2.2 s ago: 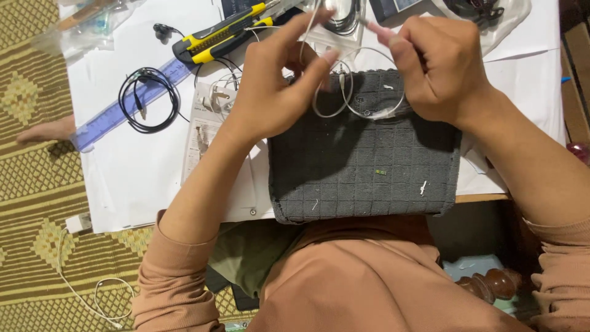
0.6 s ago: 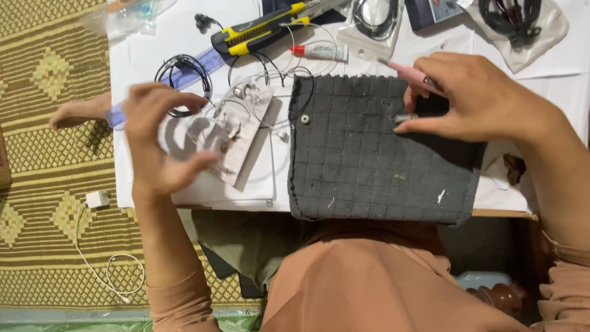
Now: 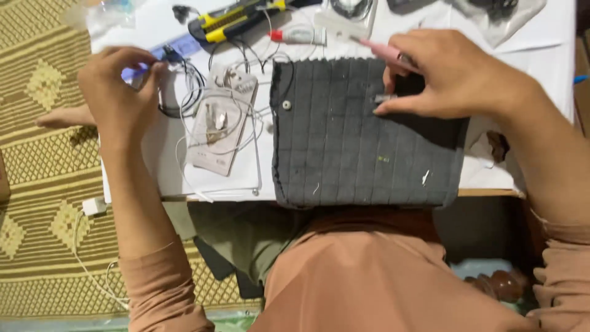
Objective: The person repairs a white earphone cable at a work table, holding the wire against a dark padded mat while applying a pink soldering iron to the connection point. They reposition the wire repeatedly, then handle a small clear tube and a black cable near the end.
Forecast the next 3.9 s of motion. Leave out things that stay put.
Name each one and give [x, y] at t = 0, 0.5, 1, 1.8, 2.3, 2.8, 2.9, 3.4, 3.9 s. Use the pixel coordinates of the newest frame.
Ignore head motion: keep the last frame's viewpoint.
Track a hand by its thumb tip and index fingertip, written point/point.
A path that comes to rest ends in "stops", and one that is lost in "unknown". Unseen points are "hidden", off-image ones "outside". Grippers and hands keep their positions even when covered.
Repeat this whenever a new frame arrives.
pink soldering iron: [391, 54] [395, 46] [451, 12] [434, 19] [330, 34] [358, 11] [360, 9] [324, 46] [320, 19]
white earphone cable: [219, 124] [219, 124] [219, 124] [229, 91] [197, 121] [187, 109] [188, 108] [146, 124] [146, 124]
black earphone cable: [179, 85] [274, 69] [414, 45] [374, 67] [336, 67] [357, 60] [360, 60] [335, 74] [329, 60]
white earphone packaging: [221, 122] [221, 122] [221, 122] [237, 84] [199, 115] [185, 103] [186, 104] [143, 129] [143, 129]
dark gray padded mat: [369, 134] [369, 134] [369, 134] [369, 134] [369, 134] [378, 122] stops
right hand: [387, 107]/[410, 76] [387, 104]/[408, 71] [416, 81]/[445, 26] [378, 45]/[415, 21] [327, 75]/[348, 43] [362, 45]/[344, 6] [361, 48]/[349, 14] [327, 89]/[333, 49] [317, 61]/[331, 33]

